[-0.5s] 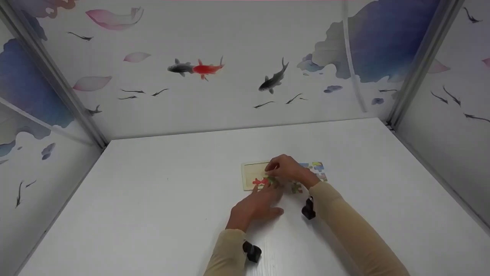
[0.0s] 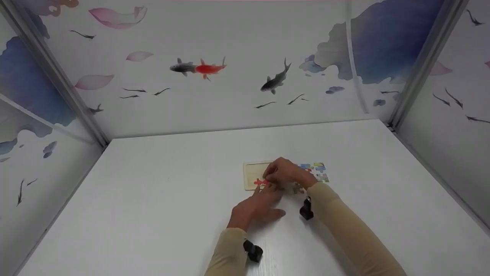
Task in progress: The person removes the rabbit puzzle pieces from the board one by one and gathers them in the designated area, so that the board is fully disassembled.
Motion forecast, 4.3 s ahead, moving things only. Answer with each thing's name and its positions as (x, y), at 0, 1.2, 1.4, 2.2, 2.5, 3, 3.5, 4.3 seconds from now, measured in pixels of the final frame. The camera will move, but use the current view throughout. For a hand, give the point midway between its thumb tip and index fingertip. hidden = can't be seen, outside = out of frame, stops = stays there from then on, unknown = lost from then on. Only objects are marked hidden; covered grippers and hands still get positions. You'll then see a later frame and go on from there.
red puzzle piece: (262, 183) (275, 172) (291, 175) (310, 190) stops
green puzzle piece: (272, 180) (272, 180) (272, 180) (272, 180) (272, 180) (272, 180) (273, 179) (294, 178)
left hand: (288, 201) (289, 202) (288, 201) (287, 201) (288, 201) (278, 197) (259, 198) (257, 197)
right hand: (269, 178) (284, 169) (299, 171) (315, 184) (306, 179) (283, 172) (275, 179) (294, 174)

